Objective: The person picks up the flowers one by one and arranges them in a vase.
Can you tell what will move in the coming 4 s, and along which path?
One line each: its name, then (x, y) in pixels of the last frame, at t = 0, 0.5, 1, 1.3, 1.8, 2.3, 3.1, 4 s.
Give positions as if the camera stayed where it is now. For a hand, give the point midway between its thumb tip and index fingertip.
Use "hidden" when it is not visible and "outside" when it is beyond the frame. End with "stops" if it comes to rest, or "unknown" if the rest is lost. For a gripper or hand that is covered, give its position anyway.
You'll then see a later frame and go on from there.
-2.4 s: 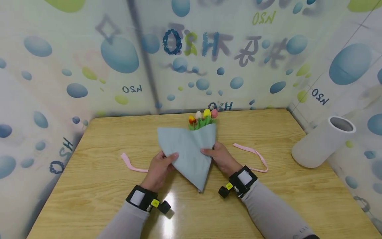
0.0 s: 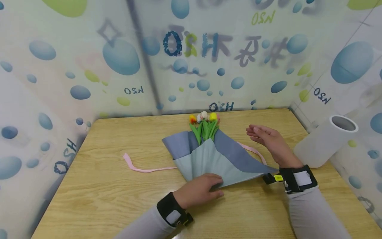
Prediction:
left hand: (220, 188) (219, 188) (210, 175) (202, 175) (195, 180) (188, 178) (184, 184) (186, 180)
right hand: (248, 128) (217, 159) (216, 168) (215, 168) (215, 168) (215, 168) (214, 166) (214, 161)

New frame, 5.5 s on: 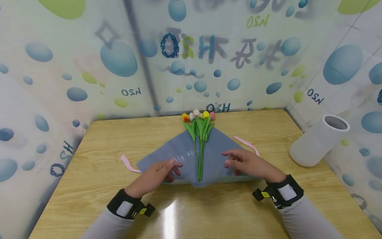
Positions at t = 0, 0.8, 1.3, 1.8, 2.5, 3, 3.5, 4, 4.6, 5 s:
blue wrapping paper: (201, 166) (202, 176) (200, 170) (199, 167) (199, 164) stops
left hand: (176, 165) (180, 178) (179, 172) (178, 166) (177, 160) (177, 159) (177, 159) (183, 162) stops
right hand: (221, 158) (221, 173) (216, 166) (214, 161) (213, 156) (212, 154) (213, 152) (237, 125) (307, 105) (337, 112)

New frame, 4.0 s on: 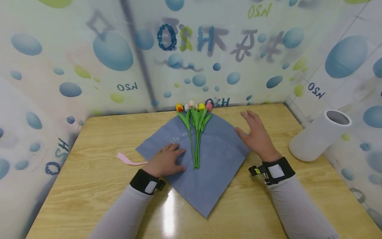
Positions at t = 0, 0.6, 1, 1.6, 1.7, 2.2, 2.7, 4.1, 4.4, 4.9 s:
blue wrapping paper: (198, 159) (198, 158) (198, 158) (198, 158) (198, 158) (198, 158) (198, 158) hidden (185, 160) (180, 160)
white ceramic vase: (319, 136) (319, 136) (319, 136) (319, 135) (318, 135) (318, 135) (312, 132) (281, 128) (274, 129) (259, 132)
white-pink tulip: (194, 125) (194, 125) (194, 125) (194, 125) (194, 125) (194, 125) (194, 124) hidden (181, 126) (176, 126)
red-yellow tulip: (189, 127) (189, 127) (189, 127) (189, 127) (189, 127) (189, 127) (188, 126) hidden (175, 129) (171, 129)
bunch of mixed-color tulips: (199, 123) (199, 123) (199, 123) (199, 123) (199, 123) (199, 123) (199, 122) hidden (186, 125) (181, 125)
pink ribbon: (128, 163) (128, 163) (128, 163) (128, 163) (128, 163) (128, 163) (128, 163) hidden (116, 166) (111, 167)
right hand: (237, 121) (310, 100) (339, 107) (322, 129) (320, 132) (317, 134) (310, 133) (280, 129) (272, 129) (259, 132)

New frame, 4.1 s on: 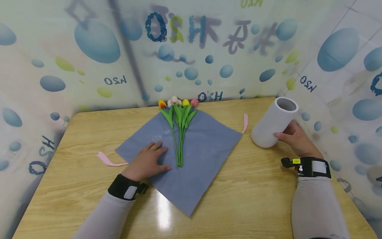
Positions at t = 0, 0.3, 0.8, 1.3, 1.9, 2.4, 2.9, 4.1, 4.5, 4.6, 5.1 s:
blue wrapping paper: hidden (177, 156) (172, 157) (167, 158) (162, 159) (157, 160) stops
white ceramic vase: (274, 123) (267, 124) (252, 127) (244, 129) (236, 133) (233, 136) (230, 138) stops
white-pink tulip: hidden (173, 122) (168, 122) (164, 123) (162, 123) stops
red-yellow tulip: hidden (167, 125) (161, 125) (158, 126) (155, 126) (152, 127) (151, 127) (154, 122) stops
bunch of mixed-color tulips: hidden (178, 121) (173, 121) (168, 122) (166, 122) (163, 123) (162, 123) (170, 121) stops
pink ribbon: hidden (105, 165) (100, 166) (93, 167) (88, 168) (84, 169) stops
right hand: (272, 123) (265, 124) (252, 127) (243, 129) (236, 135) (233, 138) stops

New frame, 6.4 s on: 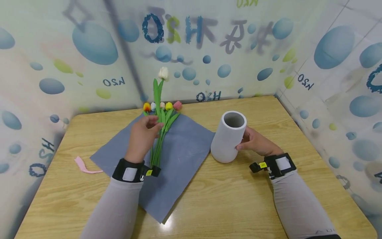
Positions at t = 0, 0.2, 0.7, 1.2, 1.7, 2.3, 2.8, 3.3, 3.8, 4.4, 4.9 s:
white-pink tulip: (159, 106) (160, 106) (165, 104) (171, 99) (175, 89) (189, 82) (210, 83) (224, 95) (227, 105) (231, 117) (227, 117)
left hand: (158, 121) (162, 119) (171, 117) (175, 108) (182, 94) (201, 93) (218, 101) (224, 109) (227, 115) (227, 113) (214, 108)

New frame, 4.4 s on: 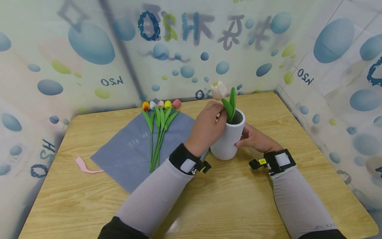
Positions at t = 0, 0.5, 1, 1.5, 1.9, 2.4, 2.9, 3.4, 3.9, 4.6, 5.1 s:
red-yellow tulip: (150, 126) (150, 126) (150, 126) (150, 126) (150, 126) (149, 125) (149, 126) (149, 125) (142, 118) (146, 103) (152, 104)
left hand: (224, 110) (211, 106) (180, 107) (150, 113) (147, 127) (149, 136) (148, 137) (146, 135) (140, 124) (150, 111) (154, 109)

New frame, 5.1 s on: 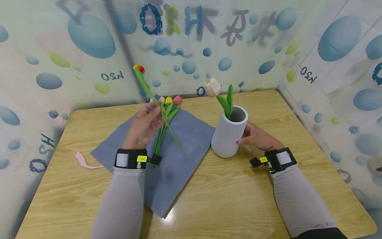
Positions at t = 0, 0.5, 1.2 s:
red-yellow tulip: (155, 100) (158, 102) (168, 90)
left hand: (156, 106) (159, 104) (171, 92)

